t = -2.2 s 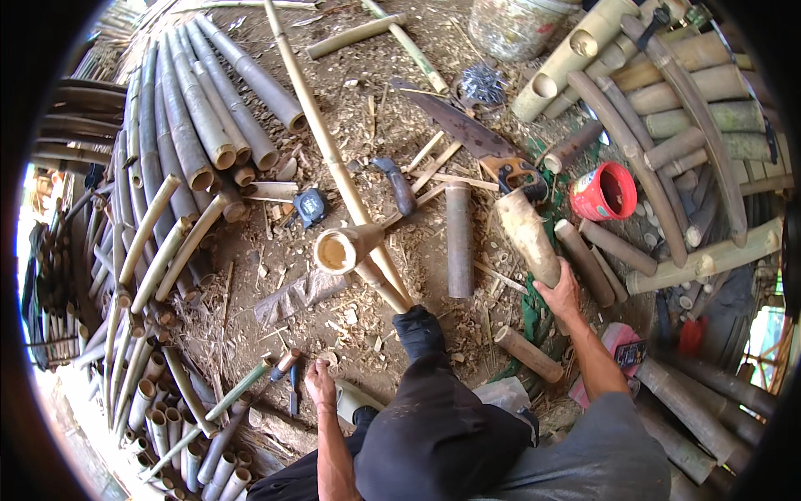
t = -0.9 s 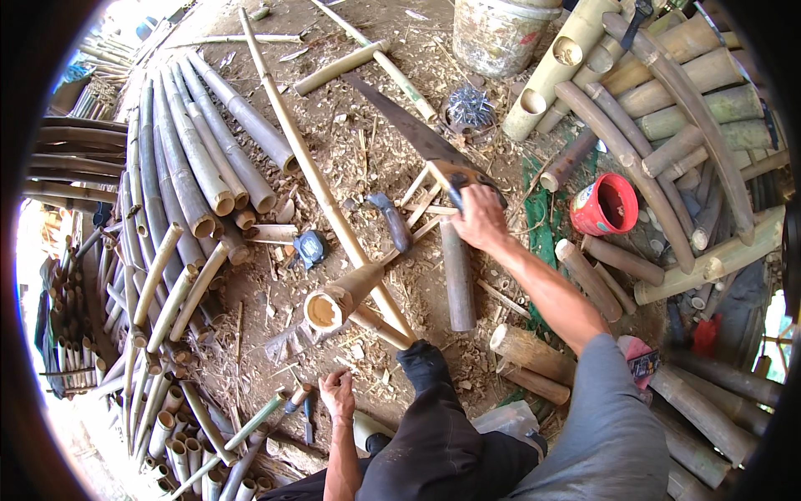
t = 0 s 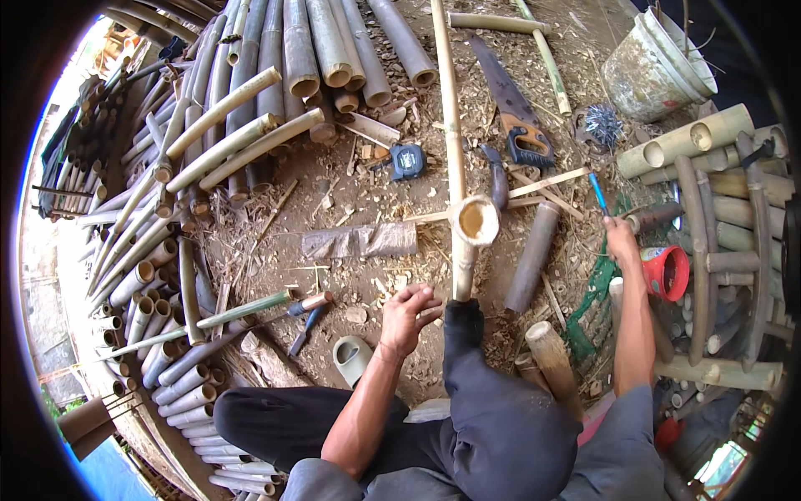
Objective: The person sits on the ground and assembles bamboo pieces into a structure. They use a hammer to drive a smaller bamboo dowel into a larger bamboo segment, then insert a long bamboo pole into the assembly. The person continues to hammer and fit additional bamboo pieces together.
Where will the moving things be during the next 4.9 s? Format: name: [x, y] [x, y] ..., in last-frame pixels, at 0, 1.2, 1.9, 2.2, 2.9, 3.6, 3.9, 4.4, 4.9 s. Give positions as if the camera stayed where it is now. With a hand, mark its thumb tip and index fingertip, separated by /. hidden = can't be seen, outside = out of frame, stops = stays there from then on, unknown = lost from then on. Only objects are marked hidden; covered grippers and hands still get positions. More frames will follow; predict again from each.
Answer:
bamboo frame (long pole with thick post and brace): [463, 210] [463, 210] [463, 210] [463, 210] [470, 198] stops
claw hammer with blue handle: [599, 197] [521, 329] [510, 305] [535, 328] [561, 301] [503, 191] [499, 189] [532, 186] [498, 343]
left hand: [426, 288]/[429, 286] [459, 246]/[460, 254] [462, 242]/[469, 250] [450, 251]/[460, 248] [483, 244]/[453, 193] [488, 244]/[456, 197] [485, 246]/[459, 197] [481, 243]/[450, 192] [477, 245]/[450, 195]
right hand: [605, 214]/[602, 226] [548, 345]/[547, 321] [534, 326]/[526, 291] [553, 342]/[550, 308] [571, 319]/[572, 297] [462, 241]/[485, 208] [464, 241]/[485, 207] [512, 231]/[517, 207] [507, 357]/[506, 338]

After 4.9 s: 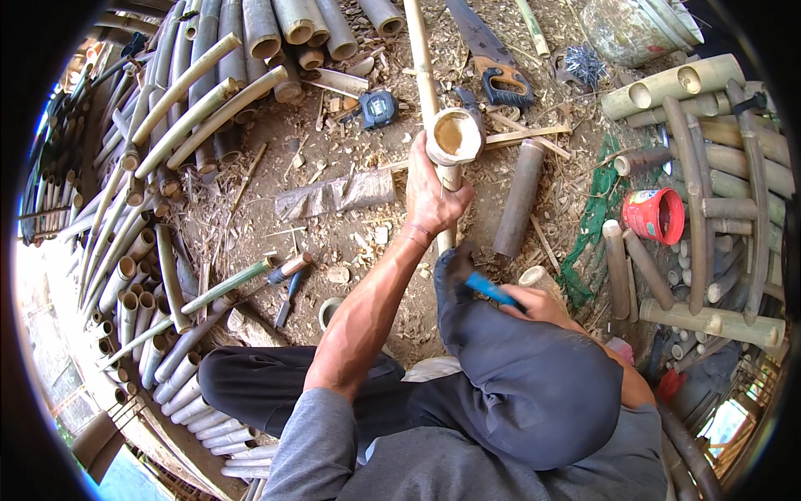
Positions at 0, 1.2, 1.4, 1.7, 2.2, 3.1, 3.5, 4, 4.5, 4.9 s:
claw hammer with blue handle: [491, 291] [492, 279] [490, 294] [489, 301] [499, 230] [499, 239] [505, 231] [492, 255] [481, 277] [475, 315]
left hand: [458, 186]/[424, 134] [468, 185]/[437, 130] [469, 185]/[436, 130] [468, 183]/[437, 130] [468, 184]/[438, 130] [468, 180]/[437, 128] [470, 178]/[436, 124] stops
right hand: [502, 305]/[499, 284] [517, 275]/[506, 240] [516, 292]/[504, 260] [515, 295]/[500, 264] [518, 243]/[514, 208] [527, 239]/[515, 211] [519, 242]/[518, 208] [521, 256]/[504, 219] [507, 278]/[492, 248] [508, 301]/[480, 284]

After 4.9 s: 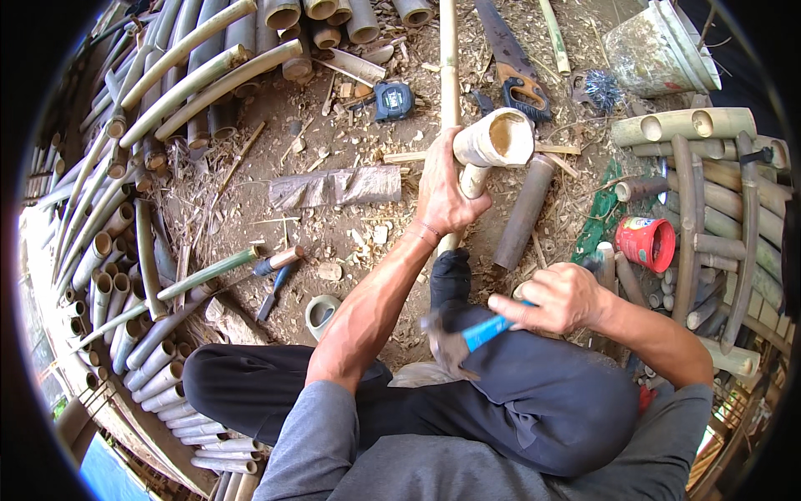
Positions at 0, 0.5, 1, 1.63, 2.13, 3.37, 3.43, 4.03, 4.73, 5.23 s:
bamboo frame (long pole with thick post and brace): [469, 144] [473, 142] [471, 141] [469, 139] [473, 137] [455, 127] [455, 123] [455, 147] [459, 141] [459, 141]
claw hammer with blue handle: [486, 331] [512, 230] [482, 312] [477, 292] [508, 220] [563, 249] stops
left hand: [483, 192]/[456, 127] [481, 186]/[454, 121] [481, 190]/[456, 124] [479, 187]/[454, 126] [479, 184]/[457, 127] [489, 164]/[475, 135] [485, 162]/[472, 135] [484, 185]/[460, 127] [452, 229]/[425, 208] [491, 304]/[490, 292]
right hand: [517, 319]/[495, 301] [530, 244]/[523, 209] [511, 310]/[492, 282] [507, 292]/[497, 253] [518, 253]/[513, 218] [553, 267]/[564, 254] [552, 263]/[565, 249] [610, 97]/[621, 105] [593, 185]/[591, 182] [492, 296]/[492, 295]

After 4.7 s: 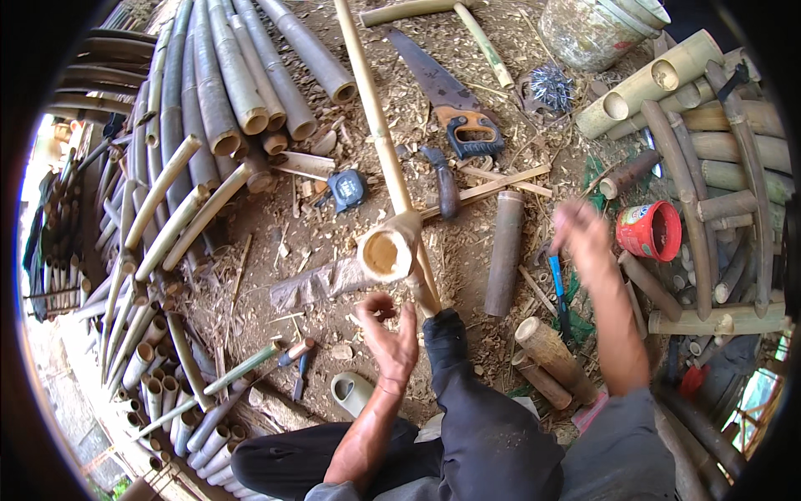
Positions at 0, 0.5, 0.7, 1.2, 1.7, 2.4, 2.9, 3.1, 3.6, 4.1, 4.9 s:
claw hammer with blue handle: [557, 278] [557, 278] [557, 278] [557, 278] [568, 269] [550, 289] [463, 344] [457, 343] [460, 336] [544, 312] [486, 352]
left hand: [423, 305]/[394, 291] [482, 359]/[480, 348] [479, 362]/[477, 352] [447, 338]/[446, 332] [413, 317]/[412, 313] [438, 316]/[437, 313] [437, 319]/[438, 316] [440, 319]/[437, 315] [436, 320]/[434, 314] [454, 281]/[382, 216] [452, 277]/[394, 216]
right hand: [559, 212]/[559, 208] [486, 349]/[488, 347] [486, 354]/[488, 351] [520, 310]/[527, 291] [567, 296]/[576, 284] [557, 325]/[556, 315] [510, 335]/[475, 331] [506, 341]/[471, 336] [506, 338]/[475, 327] [555, 332]/[552, 309] [524, 368]/[508, 344]

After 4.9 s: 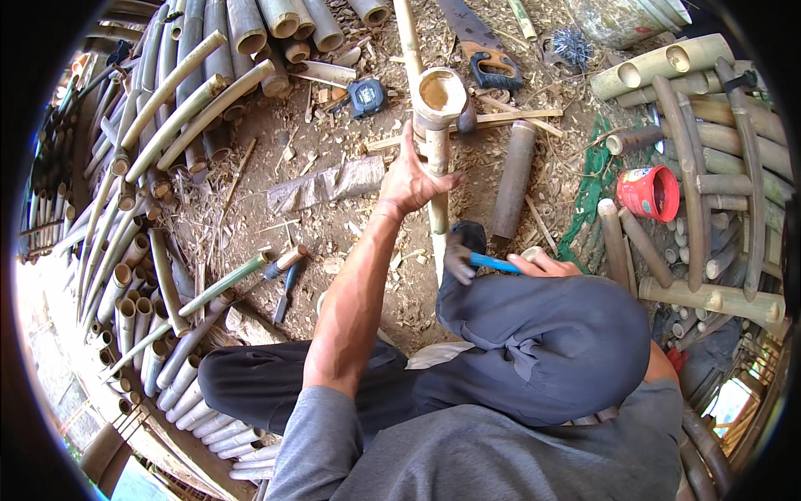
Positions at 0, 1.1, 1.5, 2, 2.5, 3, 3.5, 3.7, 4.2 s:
claw hammer with blue handle: [493, 263] [493, 249] [455, 266] [458, 267] [454, 270] [463, 247] [454, 291] [457, 255] [464, 247]
right hand: [529, 288]/[515, 258] [519, 265]/[518, 250] [497, 279]/[474, 257] [495, 270]/[475, 252] [496, 274]/[471, 258] [493, 272]/[474, 253] [493, 277]/[470, 266] [492, 264]/[474, 246] [494, 265]/[478, 248]

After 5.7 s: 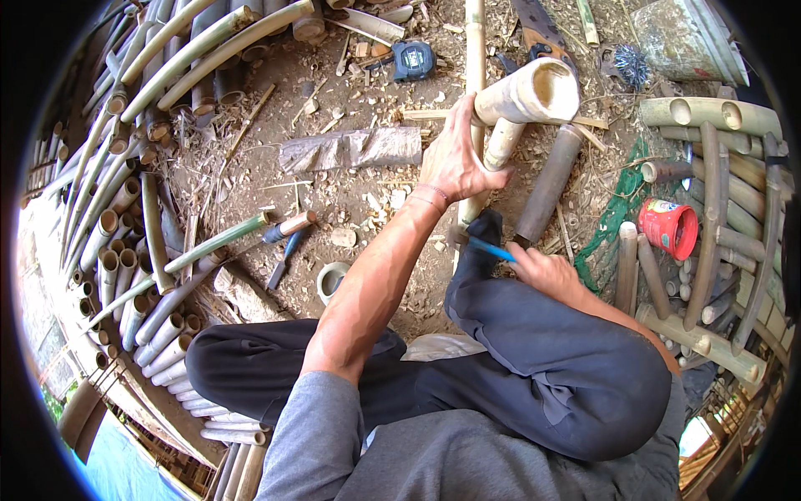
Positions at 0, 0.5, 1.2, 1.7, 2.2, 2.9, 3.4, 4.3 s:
bamboo frame (long pole with thick post and brace): [496, 103] [492, 104] [494, 101] [485, 100] [451, 90] [543, 89] [499, 45] [381, 133]
claw hammer with blue handle: [492, 249] [481, 272] [482, 255] [527, 265] [586, 251] stops
left hand: [509, 176]/[468, 95] [504, 175]/[464, 94] [508, 176]/[466, 94] [504, 171]/[454, 98] [455, 131]/[450, 128] [465, 111]/[440, 62] [377, 48]/outside [305, 203]/[297, 193]
right hand: [512, 276]/[504, 255] [506, 281]/[499, 258] [510, 271]/[504, 252] [537, 288]/[541, 265] [572, 279]/[587, 264] [527, 228]/[531, 214] [589, 214]/[593, 183] [602, 152]/[613, 139]

